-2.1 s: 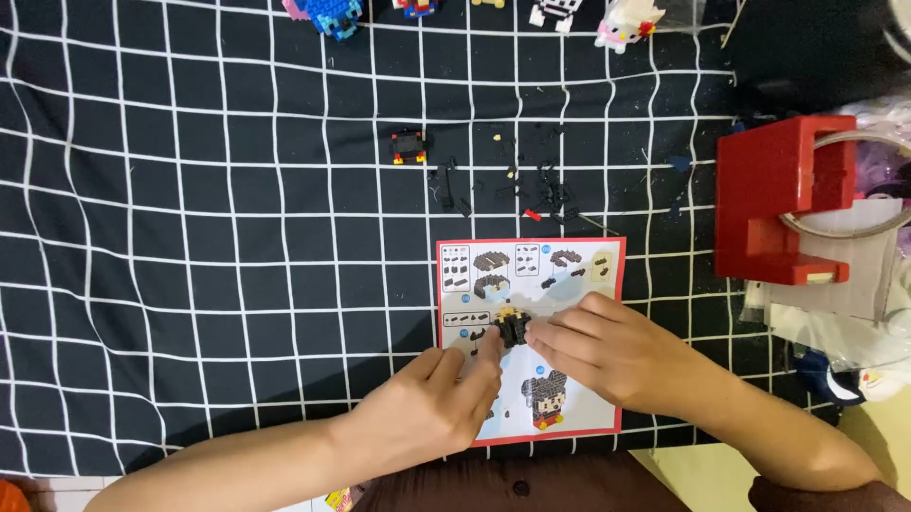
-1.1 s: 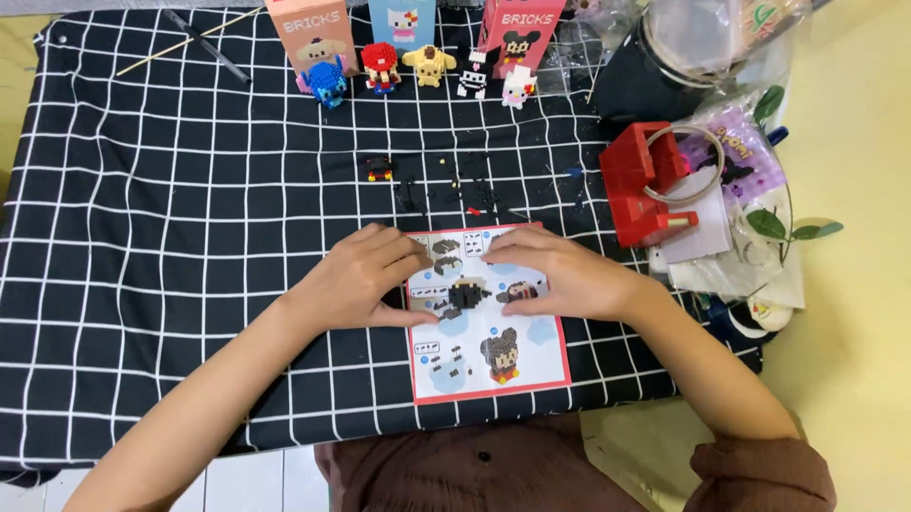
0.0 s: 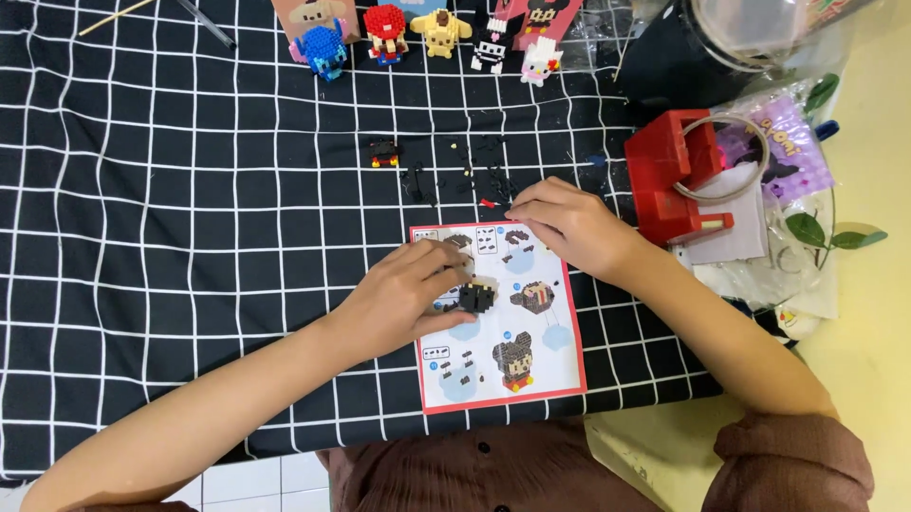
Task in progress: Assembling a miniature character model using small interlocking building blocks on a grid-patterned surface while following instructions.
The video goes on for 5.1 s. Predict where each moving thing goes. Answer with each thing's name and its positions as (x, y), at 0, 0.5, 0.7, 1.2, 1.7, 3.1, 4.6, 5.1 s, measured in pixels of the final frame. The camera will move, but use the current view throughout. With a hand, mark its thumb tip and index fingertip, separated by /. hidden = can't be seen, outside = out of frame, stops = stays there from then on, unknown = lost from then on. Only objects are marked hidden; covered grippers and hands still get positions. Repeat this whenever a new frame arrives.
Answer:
right hand: (523, 218)/(513, 219) (526, 202)/(509, 203) (527, 209)/(509, 211) (524, 215)/(507, 220) (530, 199)/(521, 197) (521, 191)/(514, 194) (513, 237)/(507, 234) (519, 254)/(507, 238)

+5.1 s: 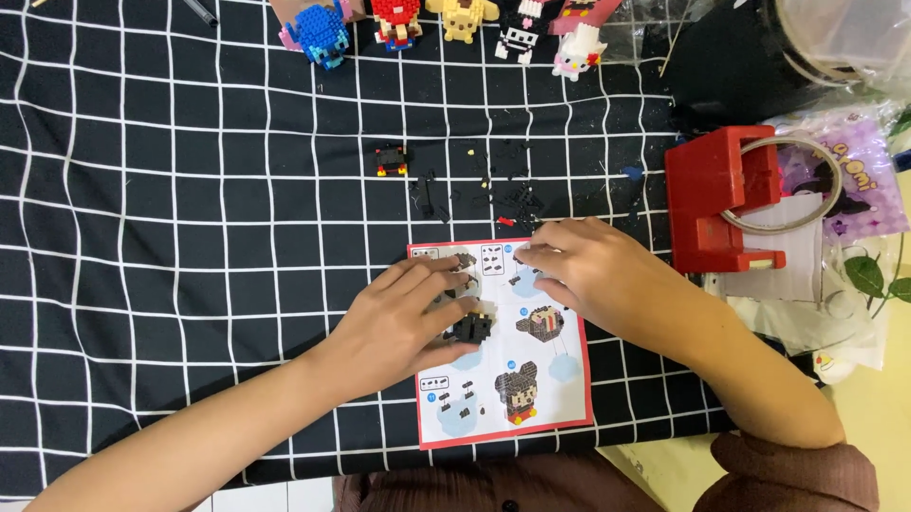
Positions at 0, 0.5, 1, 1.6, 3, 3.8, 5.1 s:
partly built black and tan brick head: (473, 326) (468, 326) (468, 325) (465, 325) (461, 324) (452, 325) (450, 320)
left hand: (475, 346)/(469, 306) (471, 343)/(466, 308) (466, 340)/(467, 309) (470, 374)/(462, 301) (445, 329)/(450, 329) (459, 345)/(453, 310) (457, 342)/(458, 310)
right hand: (537, 285)/(524, 266) (538, 289)/(524, 269) (539, 291)/(522, 267) (500, 316)/(489, 307) (483, 311)/(478, 323) (480, 315)/(470, 317) (481, 310)/(464, 312)

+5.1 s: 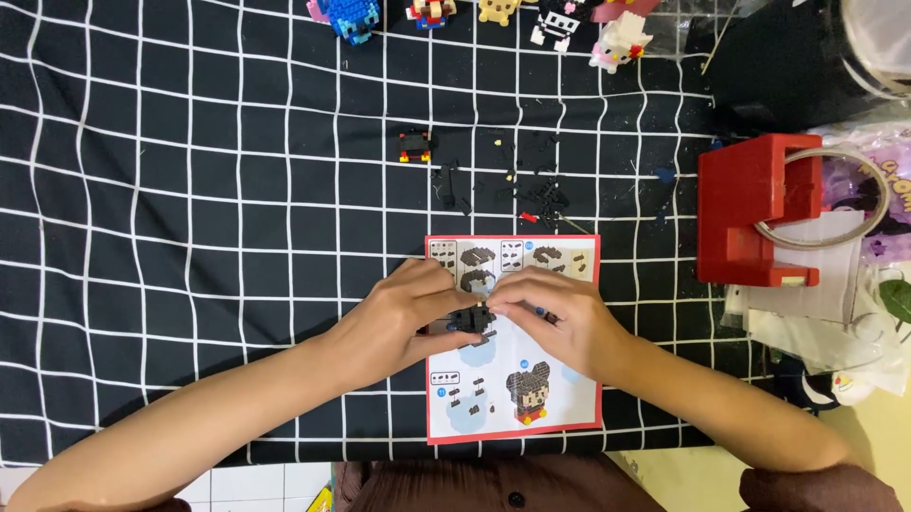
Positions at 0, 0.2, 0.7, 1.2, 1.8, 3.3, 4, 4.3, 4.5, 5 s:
left hand: (474, 337)/(477, 305) (476, 332)/(477, 302) (483, 382)/(497, 283) (474, 384)/(493, 261) (474, 343)/(472, 290) (466, 346)/(468, 305) (467, 355)/(469, 308) (472, 358)/(468, 310) (472, 313)/(455, 284) (433, 235)/(447, 213)
right hand: (500, 305)/(483, 307) (526, 287)/(507, 288) (589, 275)/(574, 261) (573, 281)/(561, 258) (572, 238)/(549, 212) (565, 234)/(563, 225) (574, 228)/(559, 225) (567, 229)/(555, 229) (571, 221)/(561, 226) (551, 237)/(551, 237)

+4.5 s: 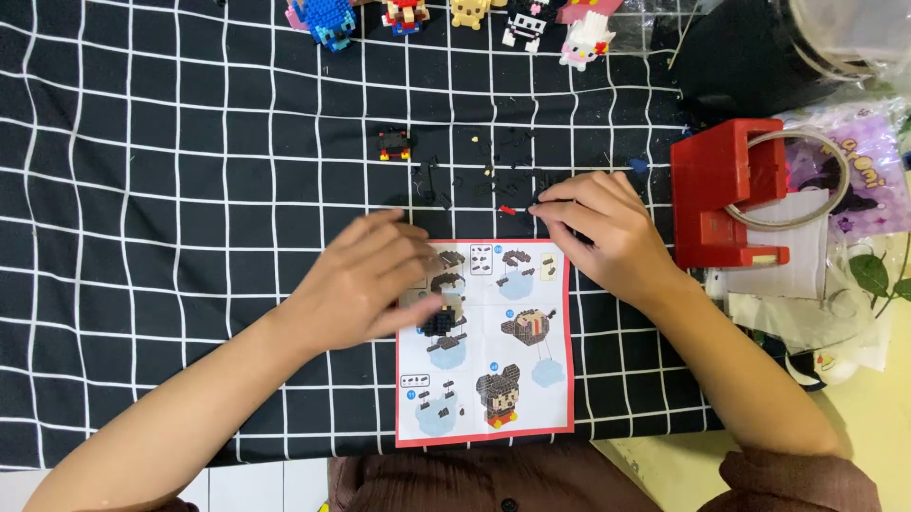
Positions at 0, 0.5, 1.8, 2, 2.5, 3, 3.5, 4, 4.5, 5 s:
left hand: (452, 303)/(436, 276) (412, 229)/(425, 207) (432, 250)/(445, 222) (434, 257)/(447, 229) (436, 275)/(447, 253) (437, 282)/(440, 261) stops
right hand: (546, 211)/(536, 216) (528, 228)/(527, 227) (531, 134)/(528, 138) (522, 146)/(519, 153) (518, 205)/(520, 210) (512, 284)/(506, 291) (571, 179)/(568, 184) (546, 196)/(541, 197) (519, 197)/(520, 194) (535, 161)/(533, 160)

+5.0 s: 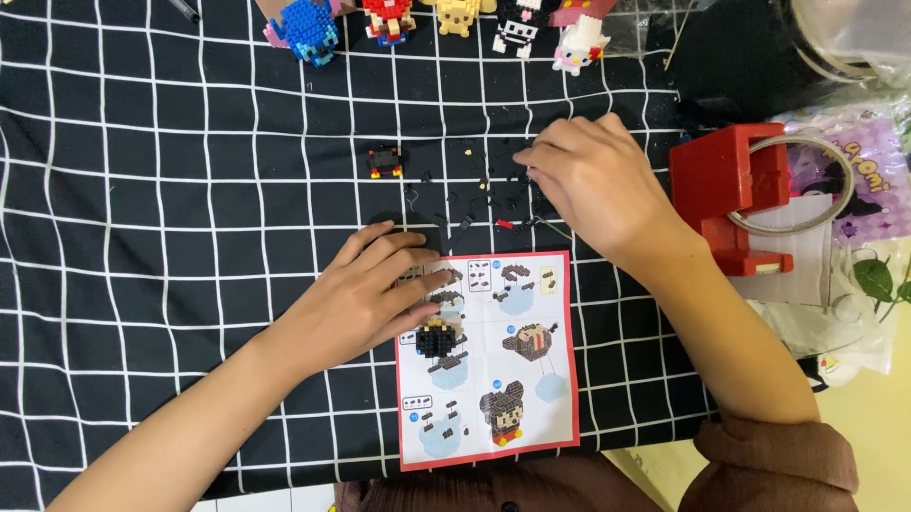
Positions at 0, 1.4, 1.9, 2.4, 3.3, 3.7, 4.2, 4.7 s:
left hand: (437, 307)/(443, 282) (433, 306)/(449, 283) (424, 301)/(458, 275) (417, 302)/(459, 274) (424, 308)/(457, 275) (424, 308)/(457, 276) (436, 301)/(448, 249) (435, 301)/(443, 243)
right hand: (531, 172)/(529, 172) (607, 251)/(551, 248) unknown

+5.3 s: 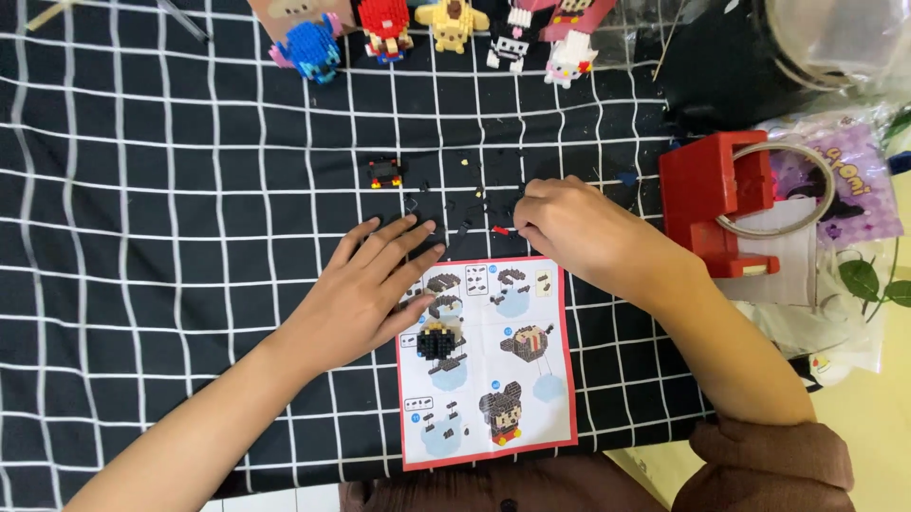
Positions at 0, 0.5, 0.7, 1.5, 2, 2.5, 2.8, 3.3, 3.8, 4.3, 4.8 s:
tiny black brick: (515, 229) (512, 256) (510, 268) (504, 320) stops
left hand: (435, 299)/(443, 251) (447, 324)/(440, 312) (453, 336)/(443, 320) (432, 293)/(427, 268) (433, 293)/(430, 263) (431, 293)/(431, 264) (432, 293)/(430, 264) (431, 292)/(429, 265) (430, 292)/(430, 265) (430, 297)/(431, 258) (432, 297)/(433, 250)
right hand: (524, 229)/(536, 247) (529, 327)/(535, 334) (514, 326)/(509, 335) (530, 184)/(525, 193) (552, 177)/(550, 182) (495, 216)/(497, 214) (492, 233)/(492, 225) (497, 244)/(496, 236) (516, 214)/(499, 209) (540, 186)/(525, 175) (511, 172)/(489, 166)

